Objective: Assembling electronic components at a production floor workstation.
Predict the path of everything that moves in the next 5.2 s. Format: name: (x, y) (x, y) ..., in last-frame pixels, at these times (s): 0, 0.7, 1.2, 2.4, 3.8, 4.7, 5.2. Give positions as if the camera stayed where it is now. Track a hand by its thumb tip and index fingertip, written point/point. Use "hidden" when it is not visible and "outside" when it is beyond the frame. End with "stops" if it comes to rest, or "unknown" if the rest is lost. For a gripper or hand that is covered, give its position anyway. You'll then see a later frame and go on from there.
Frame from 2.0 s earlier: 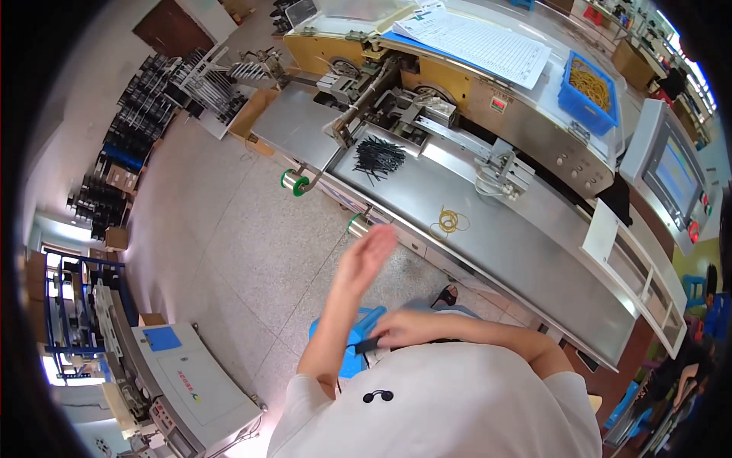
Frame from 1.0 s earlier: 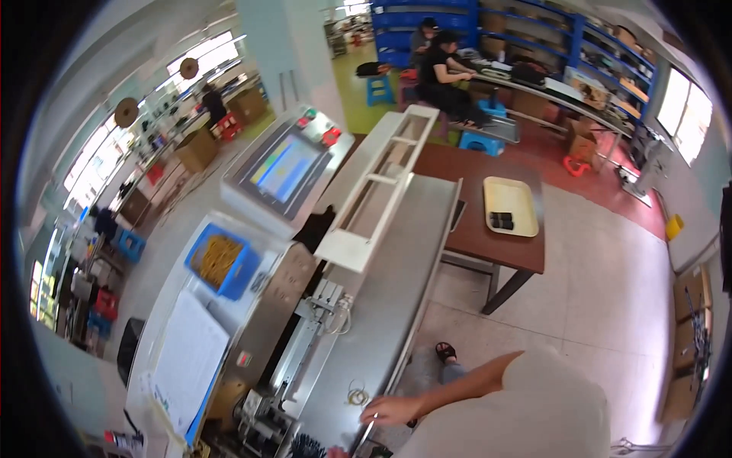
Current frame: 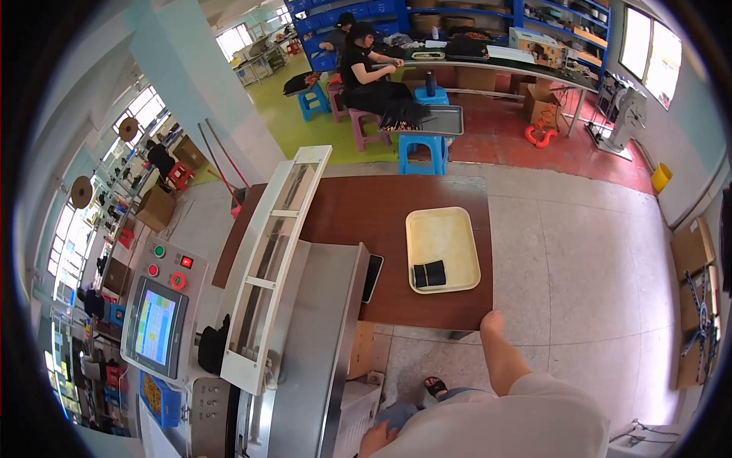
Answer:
left hand: (394, 432)/(385, 420) (391, 421)/(387, 423) (390, 411)/(389, 415) (390, 411)/(390, 414) outside outside outside
right hand: (497, 311)/(491, 319) (501, 316)/(492, 322) (500, 316)/(491, 321) (497, 317)/(493, 323) (384, 335)/(382, 333) (493, 305)/(492, 304) (497, 303)/(493, 309)

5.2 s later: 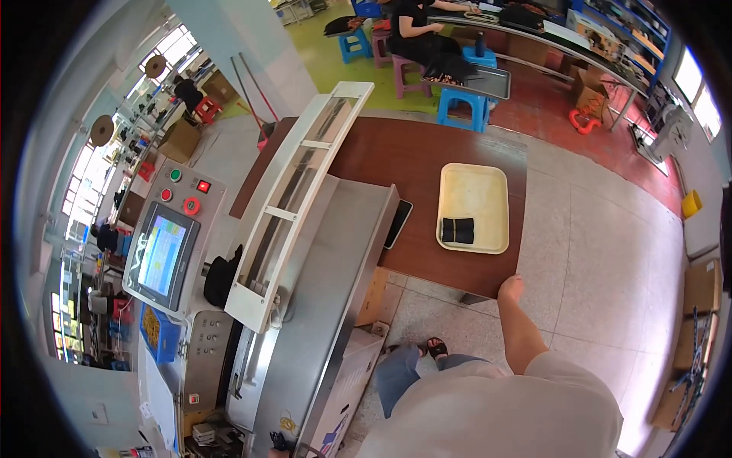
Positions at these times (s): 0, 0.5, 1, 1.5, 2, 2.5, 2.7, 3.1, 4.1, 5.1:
bundle of short black wires: (279, 442) (288, 418) (287, 406) (288, 407) (289, 410) (289, 406) (288, 407) (287, 408) (287, 408) (291, 403)
left hand: (285, 450)/(277, 449) (295, 424)/(287, 423) (293, 404)/(290, 408) (291, 404)/(290, 409) (291, 406)/(289, 411) (291, 403)/(289, 407) (290, 403)/(289, 408) (290, 403)/(290, 408) (290, 405)/(289, 409) (297, 405)/(292, 408)

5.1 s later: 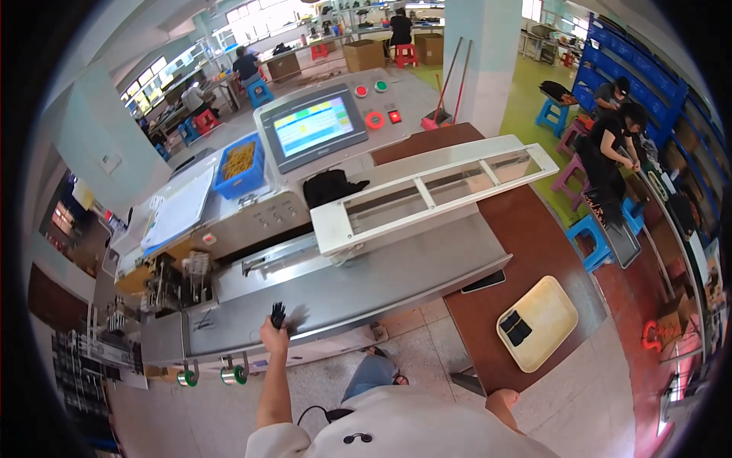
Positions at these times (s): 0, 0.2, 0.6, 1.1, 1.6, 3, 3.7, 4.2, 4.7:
bundle of short black wires: (278, 317) (281, 314) (288, 316) (396, 381) (396, 408) (383, 418) (385, 375) (390, 379) (390, 415)
left hand: (282, 323)/(275, 322) (284, 319)/(278, 317) (286, 316)/(285, 311) (398, 376)/(416, 373) (396, 393)/(407, 389) (380, 398)/(389, 394) (400, 378)/(410, 384) (405, 377)/(408, 381) (407, 418)/(411, 418)
right hand: (515, 397)/(510, 397) (516, 396)/(511, 396) (536, 400)/(535, 401) (418, 386)/(388, 374) (384, 406)/(387, 410) (364, 405)/(371, 414) (370, 392)/(372, 399) (435, 379)/(415, 383) (379, 387)/(364, 391)

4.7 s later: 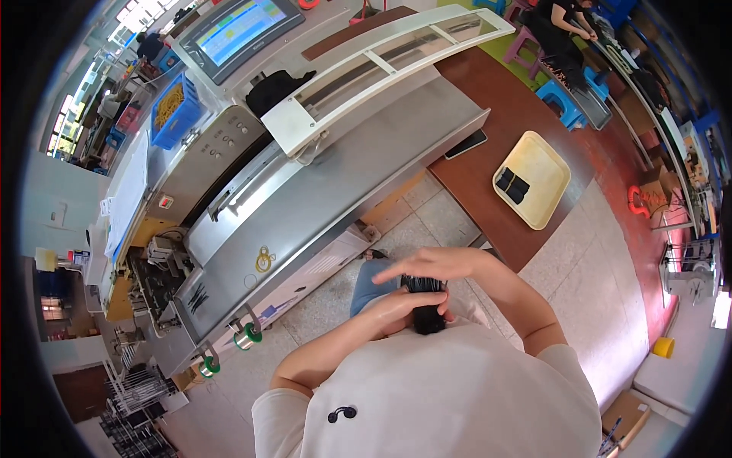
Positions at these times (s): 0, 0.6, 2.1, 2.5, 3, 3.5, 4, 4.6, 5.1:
bundle of short black wires: (426, 302) (429, 300) (418, 287) (421, 267) (417, 293) (424, 296) (423, 293) (382, 274) (441, 205)
left hand: (446, 298)/(448, 299) (448, 297)/(450, 301) (444, 269)/(444, 264) (441, 267)/(442, 267) (434, 281)/(436, 283) (431, 283)/(432, 289) (440, 294)/(443, 297) (393, 260)/(399, 260) (441, 212)/(439, 187)
right hand: (404, 271)/(386, 285) (426, 289)/(399, 289) (409, 288)/(382, 275) (417, 235)/(390, 208) (382, 275)/(366, 255) (399, 251)/(385, 243) (459, 160)/(460, 148) (458, 264)/(454, 267) (526, 263)/(514, 263)

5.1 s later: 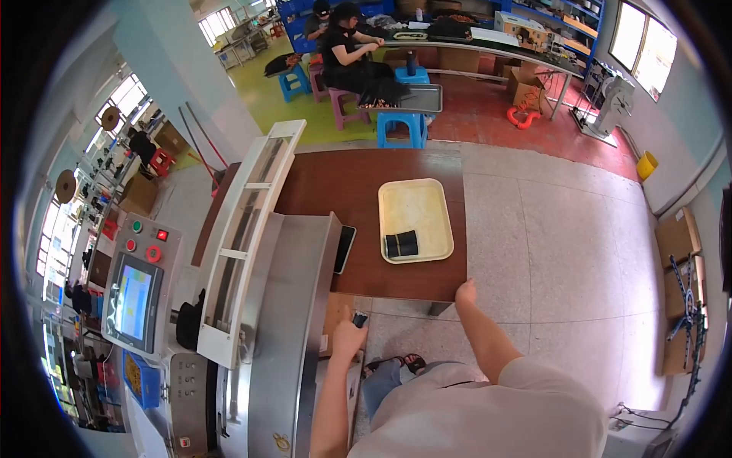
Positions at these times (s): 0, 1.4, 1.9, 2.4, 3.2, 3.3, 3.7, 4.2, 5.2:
bundle of short black wires: (359, 321) (366, 416) (367, 415) (365, 409) (361, 411) (361, 411) (358, 412) (354, 405) (361, 401)
left hand: (363, 325)/(347, 309) (376, 425)/(368, 420) (373, 412)/(367, 421) (370, 412)/(367, 417) (368, 412)/(364, 417) (369, 411)/(364, 416) (368, 411)/(364, 418) (367, 394)/(364, 401) (367, 398)/(360, 402)

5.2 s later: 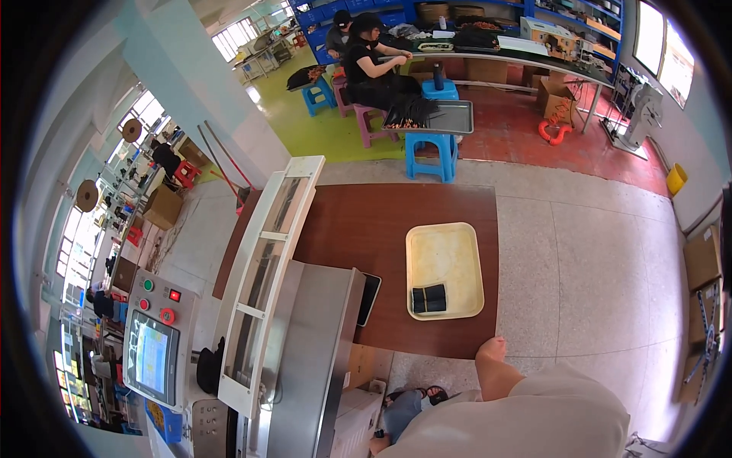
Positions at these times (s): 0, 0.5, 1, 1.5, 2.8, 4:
bundle of short black wires: (379, 435) (379, 436) (379, 438) (377, 441) (375, 432) (358, 421)
left hand: (385, 433)/(378, 436) (386, 433)/(379, 436) (386, 437)/(380, 439) (386, 439)/(379, 443) (382, 429)/(378, 434) (369, 413)/(376, 404)

